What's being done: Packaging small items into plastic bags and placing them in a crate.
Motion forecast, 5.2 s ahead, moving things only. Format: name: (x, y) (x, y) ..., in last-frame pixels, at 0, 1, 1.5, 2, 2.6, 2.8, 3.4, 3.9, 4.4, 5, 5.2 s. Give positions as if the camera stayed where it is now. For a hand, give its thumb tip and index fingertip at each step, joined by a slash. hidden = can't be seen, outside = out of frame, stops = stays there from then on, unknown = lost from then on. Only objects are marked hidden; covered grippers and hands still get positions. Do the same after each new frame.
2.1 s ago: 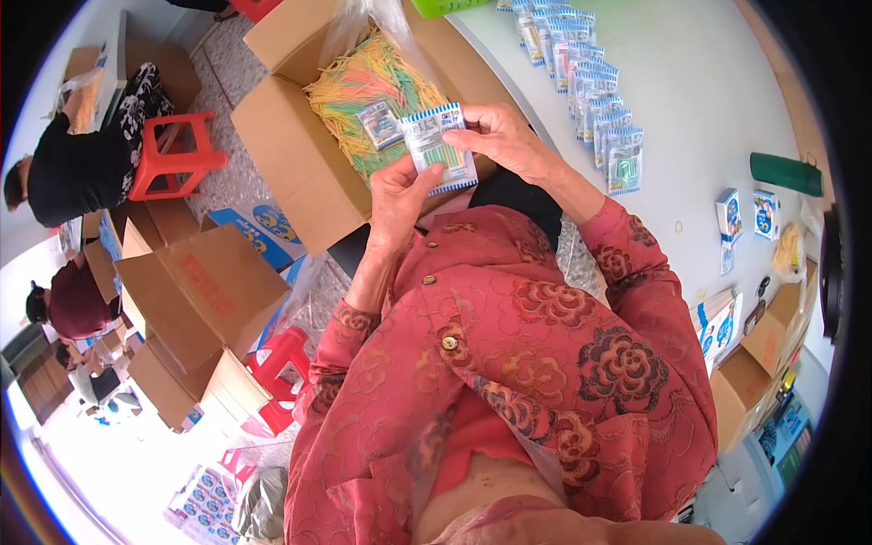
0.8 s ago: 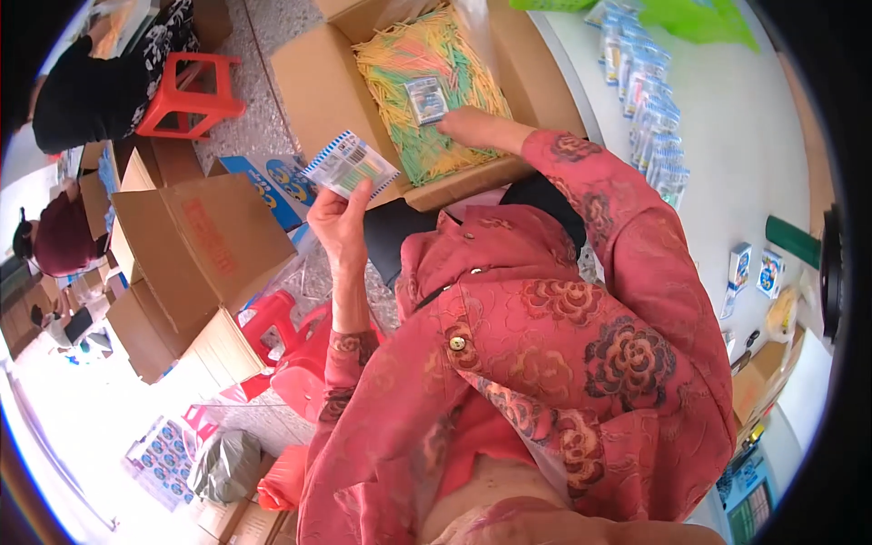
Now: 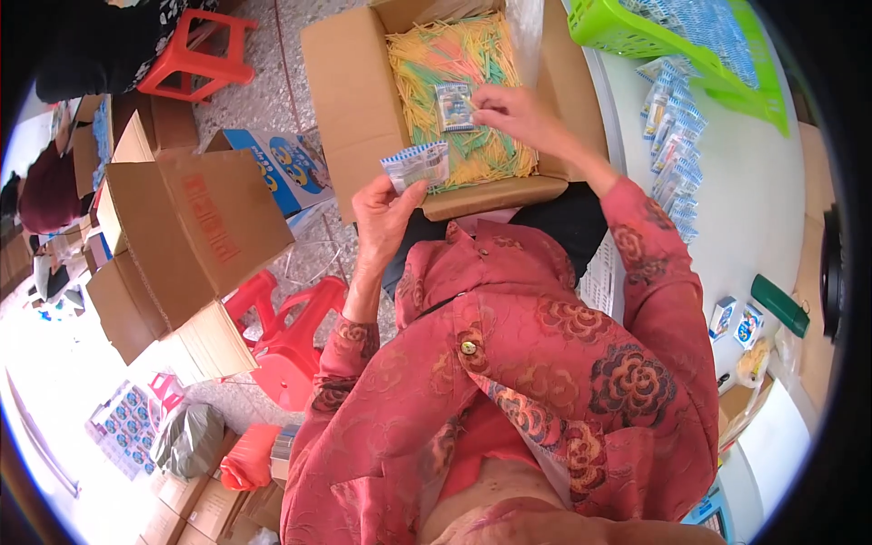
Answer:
blue-striped packet with green sticks: (417, 166) (476, 183) (469, 182) (492, 178) (522, 154) (506, 144) (655, 263) (655, 241) (664, 186) stops
few thin pastel sticks: hidden (530, 170) (513, 170) (504, 155) (586, 144) hidden hidden hidden hidden hidden hidden
left hand: (419, 185)/(418, 172) (456, 191)/(454, 185) (462, 192)/(462, 182) (482, 200)/(480, 187) (516, 189)/(523, 159) (510, 181)/(514, 142) (619, 259)/(630, 244) (641, 220)/(639, 177) (642, 172)/(642, 148) (646, 96)/(613, 56) (651, 100)/(621, 66)
right hand: (477, 121)/(479, 117) (569, 168)/(574, 162) (563, 171)/(556, 162) (534, 166)/(532, 155) (599, 163)/(589, 151) (544, 172)/(535, 155) (655, 273)/(658, 261) (661, 241)/(666, 224) (667, 190)/(676, 179) (668, 194)/(685, 173) (663, 199)/(681, 176)

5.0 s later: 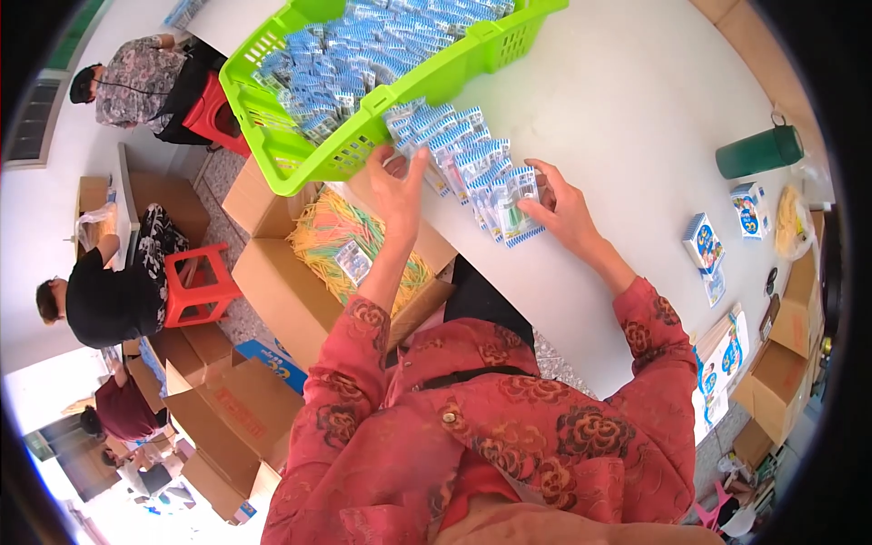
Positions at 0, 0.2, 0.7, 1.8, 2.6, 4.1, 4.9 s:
bunch of filled blue-striped packets: (470, 161) (469, 158) (468, 161) (489, 188) (498, 196) (494, 189) (474, 75)
left hand: (425, 154)/(390, 144) (430, 152)/(403, 143) (444, 151)/(429, 138) (486, 260)/(464, 167) (492, 247)/(477, 164) (501, 224)/(475, 166) (495, 140)/(425, 36)
right hand: (521, 206)/(528, 165) (520, 214)/(527, 172) (510, 218)/(517, 165) (505, 226)/(503, 144) (509, 240)/(504, 155) (491, 228)/(501, 161) (477, 126)/(484, 40)

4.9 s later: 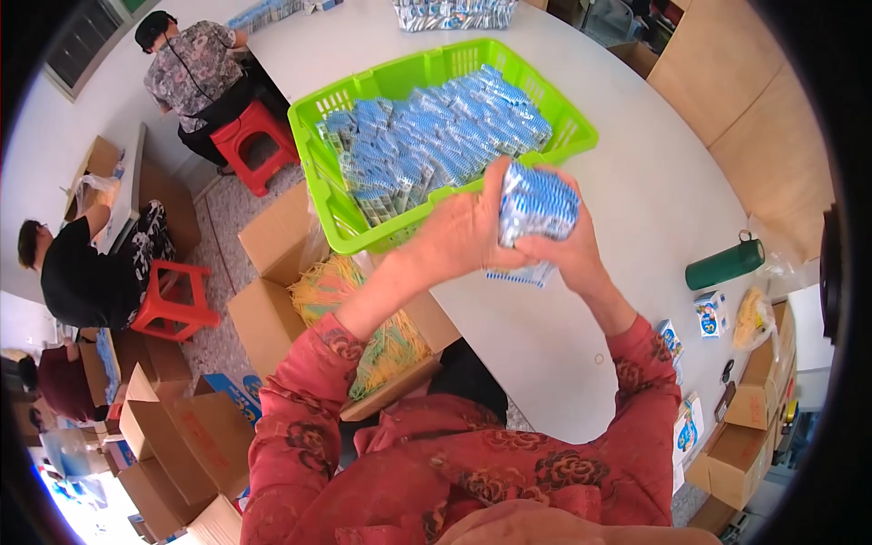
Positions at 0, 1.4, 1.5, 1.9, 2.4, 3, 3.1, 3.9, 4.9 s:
bunch of filled blue-striped packets: (537, 207) (481, 65) (479, 63) (474, 67) (484, 61) (482, 65) stops
blue-striped packet with yellow sticks: (519, 274) hidden hidden hidden hidden hidden hidden (457, 234) (494, 263)
left hand: (526, 253)/(495, 157) (392, 220)/(386, 196) (391, 220)/(386, 198) (392, 220)/(387, 200) (391, 220)/(386, 202) (389, 213)/(387, 195) (384, 212)/(380, 197) (390, 208)/(386, 198) (388, 206)/(385, 196)
right hand: (521, 242)/(537, 173) (466, 64)/(508, 48) (465, 65)/(503, 43) (477, 75)/(481, 39) (479, 88)/(451, 83) (468, 95)/(443, 79) (450, 106)/(426, 87) (462, 235)/(464, 229) (493, 267)/(493, 258)

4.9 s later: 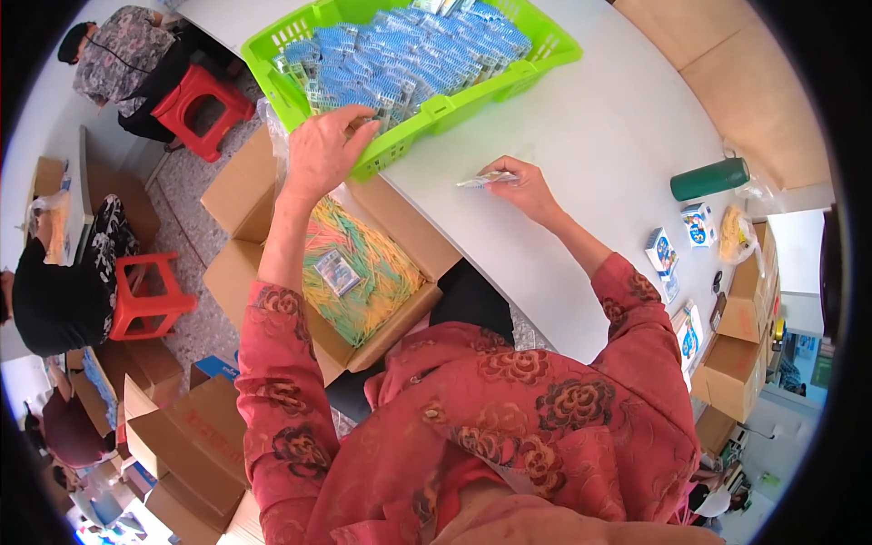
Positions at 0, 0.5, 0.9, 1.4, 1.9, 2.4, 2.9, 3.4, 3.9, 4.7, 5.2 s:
blue-striped packet with yellow sticks: (486, 178) (516, 106) (468, 2) outside hidden hidden hidden hidden hidden hidden hidden
stack of empty blue-striped bags: (337, 272) (337, 272) (337, 272) (337, 272) (337, 272) (337, 272) (337, 272) (342, 261) (344, 262) (320, 261) (317, 261)
left hand: (373, 126)/(367, 117) (372, 128)/(366, 117) (378, 134)/(372, 122) (381, 137)/(376, 121) (377, 141)/(371, 126) (360, 112)/(364, 100) (326, 274)/(315, 267) (348, 282)/(337, 273) (340, 268)/(331, 272) (316, 263)/(313, 268) (308, 272)/(299, 268)
right hand: (487, 183)/(485, 174) (526, 101)/(510, 95) outside outside (432, 15)/(421, 10) (421, 13)/(404, 4) (354, 271)/(344, 265) (350, 262)/(356, 247) (350, 270)/(358, 259) (320, 274)/(324, 253) (320, 273)/(318, 254)

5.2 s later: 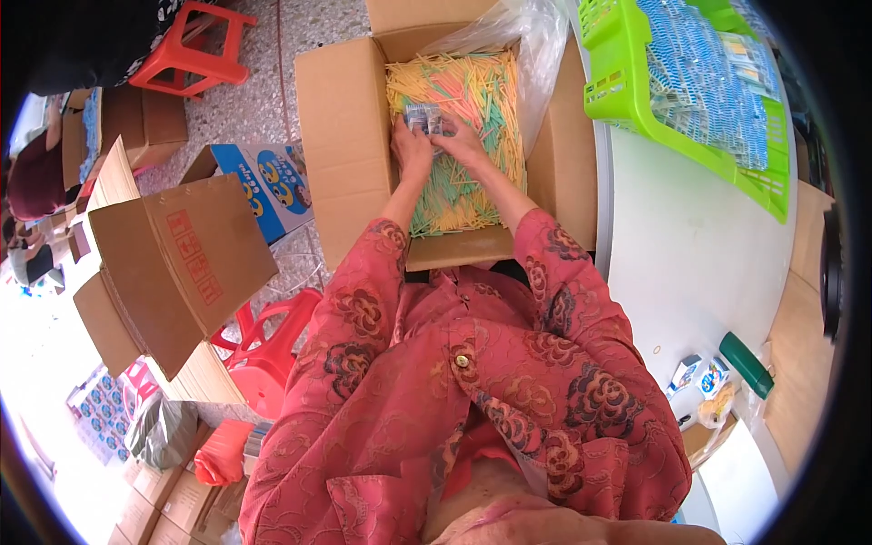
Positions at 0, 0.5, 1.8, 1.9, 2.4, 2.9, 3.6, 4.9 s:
stack of empty blue-striped bags: (431, 123) (435, 127) (453, 208) (450, 211) (436, 219) (409, 186) (370, 190) (378, 191)
left hand: (412, 125)/(402, 114) (432, 126)/(432, 127) (472, 215)/(472, 195) (472, 221)/(471, 198) (458, 231)/(457, 210) (434, 198)/(423, 167) (390, 196)/(375, 174) (398, 198)/(387, 175)
right hand: (427, 137)/(433, 116) (430, 146)/(445, 108) (473, 210)/(477, 198) (472, 211)/(477, 199) (477, 251)/(478, 225) (466, 187)/(470, 176) (459, 172)/(459, 170) (439, 175)/(447, 170)

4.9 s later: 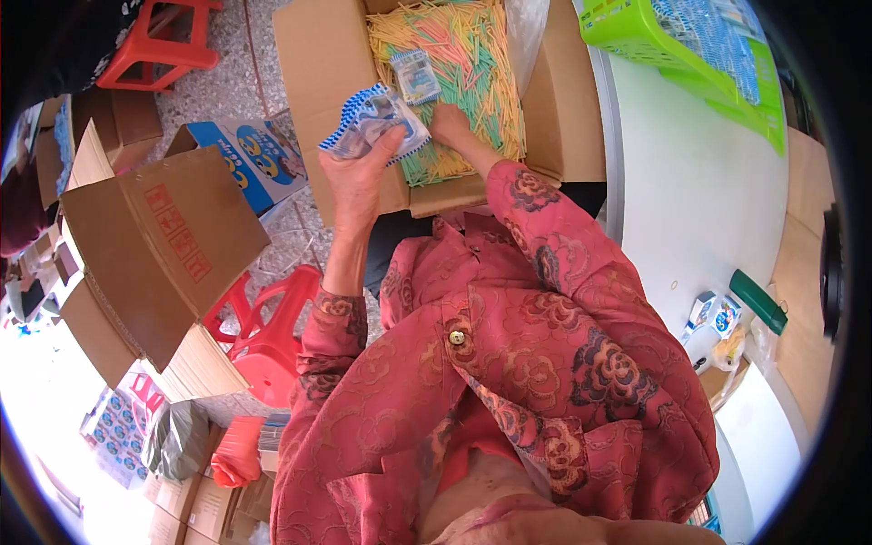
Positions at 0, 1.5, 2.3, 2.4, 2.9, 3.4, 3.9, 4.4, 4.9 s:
stack of empty blue-striped bags: (375, 128) (393, 140) (435, 146) (439, 150) (449, 154) (461, 159) (460, 159) (459, 151) (461, 148)
handful of green and yellow sticks: hidden (462, 154) (498, 108) (499, 105) (514, 139) (537, 146) (551, 172) (507, 129) (487, 141)
left hand: (397, 132)/(383, 110) (419, 144)/(407, 124) (456, 155)/(451, 147) (457, 158)/(451, 151) (472, 162)/(464, 137) (482, 170)/(473, 138) stops
right hand: (429, 126)/(437, 121) (455, 164)/(460, 165) (480, 130)/(468, 127) (479, 129)/(468, 124) (484, 143)/(485, 127) (502, 157)/(501, 145) (502, 167)/(507, 157) (493, 149)/(487, 132) (491, 129)/(466, 93)

